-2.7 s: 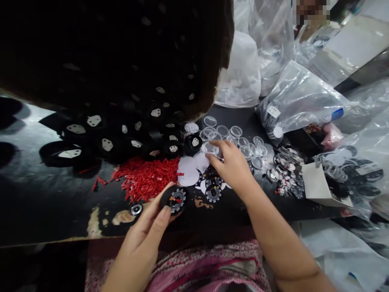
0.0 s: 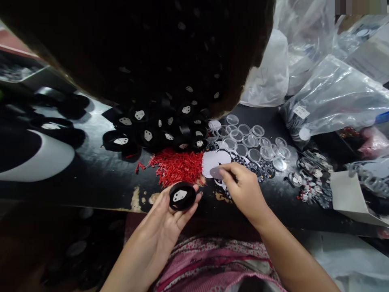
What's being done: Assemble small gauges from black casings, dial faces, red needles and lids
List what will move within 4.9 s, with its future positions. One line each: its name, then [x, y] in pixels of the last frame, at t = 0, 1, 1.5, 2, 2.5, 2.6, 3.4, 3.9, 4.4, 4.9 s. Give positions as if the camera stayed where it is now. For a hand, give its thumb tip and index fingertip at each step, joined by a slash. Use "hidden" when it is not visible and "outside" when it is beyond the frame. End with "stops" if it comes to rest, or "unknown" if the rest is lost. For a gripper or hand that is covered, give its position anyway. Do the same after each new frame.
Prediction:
black gauge casing: [182, 196] [201, 192] [201, 208] [178, 197] [192, 190] [196, 187] [196, 195] [199, 190] [206, 193] [194, 187]
black printed dial face: [218, 172] [206, 194] [202, 210] [179, 197] [193, 189] [197, 187] [199, 198] [203, 196] [207, 194] [195, 187]
red gauge needle: hidden hidden hidden hidden [199, 194] [200, 193] hidden hidden [206, 195] [193, 188]
clear round lid: hidden hidden hidden hidden hidden hidden hidden hidden [254, 153] [217, 178]
left hand: [170, 188]/[183, 182] [198, 196]/[201, 181] [201, 212]/[203, 196] [179, 195]/[183, 185] unknown
right hand: [217, 175]/[212, 175] [210, 188]/[211, 191] [213, 209]/[207, 198] [205, 185]/[206, 191] [204, 195]/[207, 202] [205, 194]/[207, 202] [205, 200]/[208, 211] [206, 193]/[204, 196] [252, 155]/[253, 156] [219, 186]/[212, 177]

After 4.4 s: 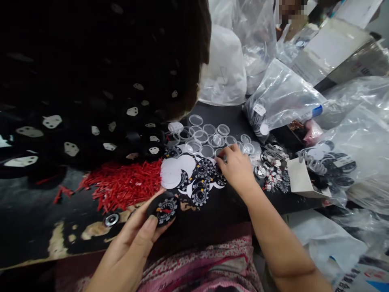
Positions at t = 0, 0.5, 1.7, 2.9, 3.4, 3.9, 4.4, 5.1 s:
black gauge casing: [164, 208] [147, 205] [157, 222] hidden hidden hidden hidden hidden
black printed dial face: [166, 209] [147, 205] hidden hidden hidden hidden hidden hidden
red gauge needle: [165, 211] [146, 207] hidden hidden hidden hidden hidden hidden
clear round lid: [221, 154] [172, 190] [158, 226] hidden hidden hidden hidden hidden
black gauge casing: [17, 162] [17, 162] [17, 162] outside [100, 226] [116, 226] [149, 211] [134, 228]
black printed dial face: hidden hidden hidden [178, 172] [133, 208] [168, 200] [152, 214] [137, 228]
left hand: [157, 218]/[156, 197] [128, 200]/[150, 191] [165, 223]/[169, 201] [32, 164]/[6, 147] [98, 219]/[110, 205] [102, 211]/[128, 202] [144, 218]/[150, 197] [140, 231]/[143, 212]
right hand: [218, 157]/[220, 157] [175, 199]/[165, 191] [159, 192]/[163, 214] [174, 175]/[174, 164] [145, 210]/[135, 207] [172, 193]/[170, 186] [159, 203]/[159, 203] [160, 211]/[153, 210]

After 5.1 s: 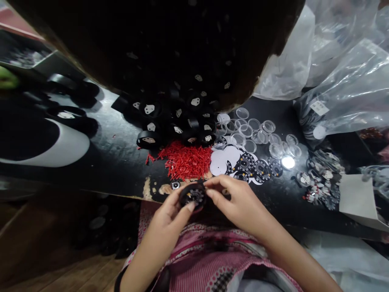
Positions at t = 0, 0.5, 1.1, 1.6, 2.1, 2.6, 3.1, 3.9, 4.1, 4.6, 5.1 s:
black gauge casing: [193, 196] [178, 171] [185, 166] [199, 167] [201, 171] [203, 174] [215, 168] [212, 170] [215, 180] [122, 214] hidden
black printed dial face: [194, 197] [179, 175] [185, 170] [199, 170] [204, 175] [205, 179] [207, 173] [211, 174] hidden hidden hidden
clear round lid: hidden hidden hidden hidden hidden hidden hidden [213, 170] [216, 185] hidden hidden
left hand: [197, 200]/[196, 186] [179, 175]/[181, 166] [183, 169]/[188, 161] [197, 172]/[195, 160] [204, 180]/[202, 171] [203, 182]/[202, 170] [205, 180]/[207, 170] [204, 166]/[213, 162] [217, 182]/[216, 167] [138, 219]/[139, 198] [151, 142]/[138, 132]
right hand: [211, 190]/[206, 187] [210, 168]/[212, 171] [205, 171]/[207, 169] [204, 175]/[206, 181] [210, 179]/[212, 188] [209, 184]/[215, 195] [215, 173]/[213, 178] [223, 166]/[213, 154] [217, 163]/[214, 171] [202, 172]/[202, 181] [218, 171]/[219, 156]

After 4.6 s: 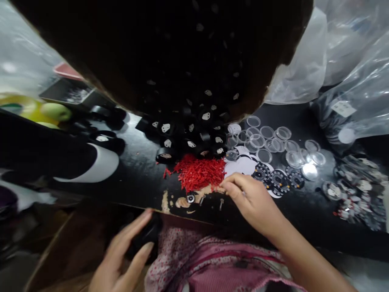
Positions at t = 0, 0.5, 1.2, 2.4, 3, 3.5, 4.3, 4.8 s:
black gauge casing: [165, 157] [162, 157] [212, 196] [227, 207] [195, 198] [194, 192] [212, 192] [215, 187]
black printed dial face: hidden [235, 173] [233, 190] [228, 210] [196, 197] [195, 192] [215, 195] [217, 191]
left hand: [158, 231]/[159, 210] [168, 158]/[157, 148] [199, 188]/[208, 176] [229, 210]/[229, 194] [197, 196]/[196, 188] [193, 190]/[197, 182] [215, 197]/[213, 189] [213, 198]/[213, 180]
right hand: [216, 186]/[216, 195] [232, 182]/[233, 167] [233, 188]/[231, 179] [238, 208]/[228, 196] [218, 183]/[220, 184] [219, 187]/[222, 192] [221, 197]/[225, 208] [222, 194]/[219, 193]

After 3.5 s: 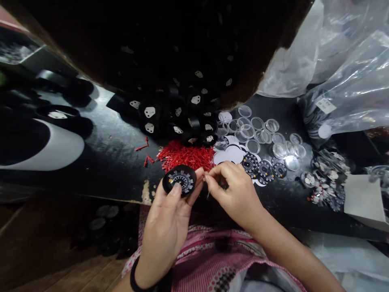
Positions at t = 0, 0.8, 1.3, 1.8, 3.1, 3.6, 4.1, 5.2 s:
black gauge casing: [180, 181] [200, 181] [203, 177] [207, 175] [218, 190] [208, 189] hidden hidden
black printed dial face: [181, 181] [203, 185] [204, 180] [205, 176] hidden hidden hidden hidden
clear round lid: hidden hidden hidden [249, 145] [218, 194] [209, 193] hidden hidden
black gauge casing: hidden hidden hidden hidden [210, 139] [210, 139] [206, 135] [192, 179]
left hand: [178, 179]/[183, 171] [202, 186]/[201, 179] [201, 187]/[200, 170] [199, 183]/[198, 168] [223, 193]/[221, 172] [212, 191]/[211, 176] [117, 223]/[116, 201] [180, 170]/[195, 168]
right hand: [207, 177]/[209, 182] [208, 186]/[213, 197] [210, 183]/[207, 182] [242, 150]/[243, 154] [221, 163]/[224, 184] [209, 160]/[210, 182] [202, 140]/[207, 125] [224, 169]/[219, 164]

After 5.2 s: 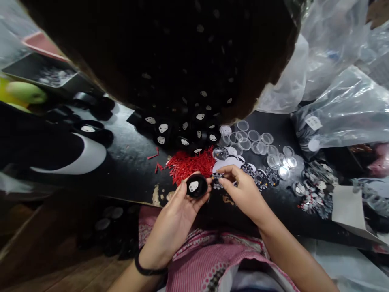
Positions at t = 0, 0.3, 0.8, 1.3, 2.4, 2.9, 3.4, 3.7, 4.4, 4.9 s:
black gauge casing: [196, 187] [211, 184] [215, 199] [188, 180] [207, 183] [204, 184] [210, 183] [217, 187] [214, 180] [220, 192]
black printed dial face: [218, 178] [212, 184] [214, 200] [187, 179] [208, 184] [204, 184] [211, 186] [216, 188] [213, 180] hidden
red gauge needle: hidden hidden hidden hidden [209, 188] [206, 187] [212, 188] [216, 188] [212, 180] hidden
clear round lid: hidden hidden hidden hidden hidden hidden hidden [245, 141] [233, 162] [220, 195]
left hand: [186, 178]/[199, 176] [206, 183]/[209, 173] [216, 202]/[215, 189] [189, 179]/[191, 173] [210, 188]/[208, 180] [205, 190]/[206, 177] [210, 190]/[207, 176] [208, 187]/[209, 175] [204, 177]/[214, 175] [225, 193]/[224, 180]
right hand: [223, 178]/[219, 174] [216, 178]/[216, 178] [222, 197]/[219, 191] [212, 180]/[214, 182] [213, 188]/[216, 195] [213, 190]/[212, 191] [216, 186]/[215, 189] [249, 150]/[242, 136] [234, 166]/[228, 152] [222, 167]/[222, 184]

